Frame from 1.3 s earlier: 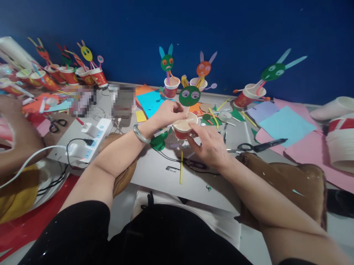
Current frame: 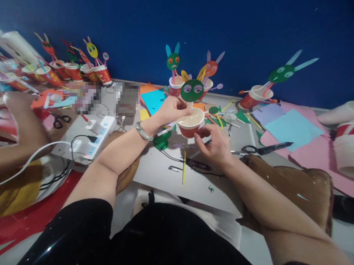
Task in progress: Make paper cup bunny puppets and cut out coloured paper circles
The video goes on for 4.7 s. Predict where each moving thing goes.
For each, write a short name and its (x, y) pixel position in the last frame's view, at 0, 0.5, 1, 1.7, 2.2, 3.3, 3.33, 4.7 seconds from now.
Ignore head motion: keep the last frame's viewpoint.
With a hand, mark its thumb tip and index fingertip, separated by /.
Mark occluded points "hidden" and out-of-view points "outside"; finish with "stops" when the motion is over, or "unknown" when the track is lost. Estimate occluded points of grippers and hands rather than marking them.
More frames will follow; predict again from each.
red paper cup with stick arms: (190, 124) (190, 123) (193, 123) (195, 129) stops
green bunny head with yellow ears on sticks: (192, 91) (192, 91) (194, 92) (199, 97) (198, 97) (200, 99) (200, 99) (196, 98)
left hand: (203, 112)/(180, 114) (201, 113)/(180, 114) (200, 112)/(185, 116) (203, 121)/(191, 115) (204, 122)/(189, 114) (199, 123)/(193, 109) (199, 123)/(194, 109) (195, 121)/(189, 115)
right hand: (194, 134)/(197, 133) (194, 134)/(196, 133) (190, 134)/(203, 124) (189, 139)/(195, 132) (188, 140)/(194, 134) (186, 140)/(192, 131) (186, 140)/(193, 131) (188, 136)/(199, 121)

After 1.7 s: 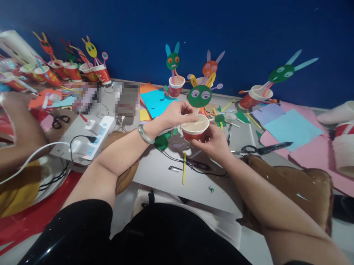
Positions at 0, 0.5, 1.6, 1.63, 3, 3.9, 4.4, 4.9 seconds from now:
left hand: (203, 121)/(191, 115) (204, 122)/(189, 114) (200, 123)/(194, 109) (200, 123)/(194, 109) (195, 121)/(189, 115) (203, 121)/(188, 120) (198, 122)/(186, 121) (202, 122)/(184, 120)
right hand: (189, 139)/(196, 132) (189, 140)/(195, 134) (186, 140)/(192, 131) (186, 140)/(193, 131) (188, 137)/(199, 121) stops

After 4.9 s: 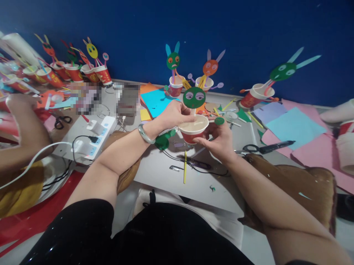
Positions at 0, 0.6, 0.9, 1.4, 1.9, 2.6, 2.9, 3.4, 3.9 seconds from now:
red paper cup with stick arms: (193, 130) (196, 145) (197, 149) (198, 152) (198, 154) (197, 148) (195, 137) (194, 130) (194, 127)
green bunny head with yellow ears on sticks: (194, 98) (204, 113) (207, 120) (207, 123) (207, 125) (204, 117) (197, 104) (194, 99) (192, 96)
left hand: (203, 122)/(185, 120) (203, 135)/(190, 131) (201, 140)/(191, 133) (200, 142)/(191, 136) (202, 146)/(195, 138) (203, 139)/(190, 132) (201, 128)/(185, 123) (203, 123)/(186, 118) (196, 118)/(185, 117)
right hand: (190, 140)/(202, 121) (209, 124)/(213, 118) (201, 130)/(208, 125) (201, 128)/(207, 127) (200, 130)/(208, 129) (207, 124)/(209, 122) (233, 104)/(218, 117) (227, 106)/(238, 102) (258, 98)/(236, 101)

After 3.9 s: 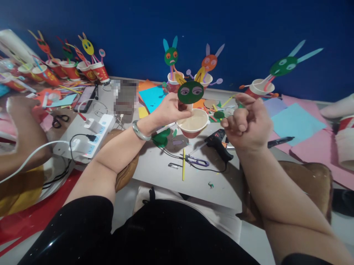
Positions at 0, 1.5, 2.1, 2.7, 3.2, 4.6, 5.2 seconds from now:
red paper cup with stick arms: (192, 124) (194, 123) (196, 122) (201, 118) (241, 94) (231, 87) (229, 89)
green bunny head with yellow ears on sticks: (190, 92) (191, 92) (194, 91) (206, 83) (295, 33) (251, 61) (248, 62)
left hand: (194, 115)/(183, 114) (205, 116)/(186, 113) (204, 118)/(187, 113) (191, 103)/(196, 107) (180, 94)/(189, 96) (189, 98)/(192, 103) (191, 100)/(193, 104)
right hand: (257, 93)/(235, 97) (192, 135)/(200, 121) (193, 134)/(197, 119) (195, 131)/(203, 116) (226, 105)/(245, 96) (223, 94)/(232, 87) (221, 95)/(231, 89)

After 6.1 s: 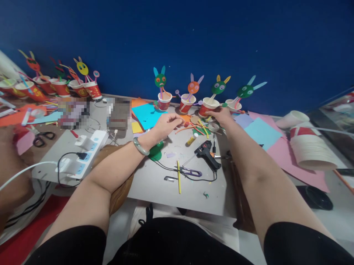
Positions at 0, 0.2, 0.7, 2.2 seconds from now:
left hand: (182, 120)/(183, 123) (182, 120)/(183, 123) (181, 120)/(183, 122) (221, 183)/(203, 185)
right hand: (201, 113)/(209, 108) (202, 113)/(210, 108) (206, 116)/(214, 109) (198, 205)/(181, 193)

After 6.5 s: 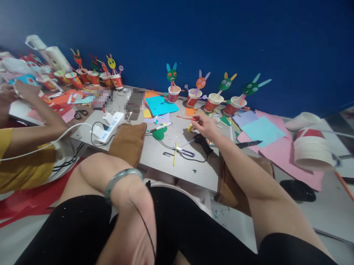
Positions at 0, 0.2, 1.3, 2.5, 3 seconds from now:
yellow glue stick: (191, 127) (190, 128) (198, 123) (198, 125) (193, 127)
right hand: (189, 122)/(189, 119) (188, 123)/(189, 120) (197, 122)/(198, 118) (194, 125)/(197, 119) (190, 130)/(191, 115)

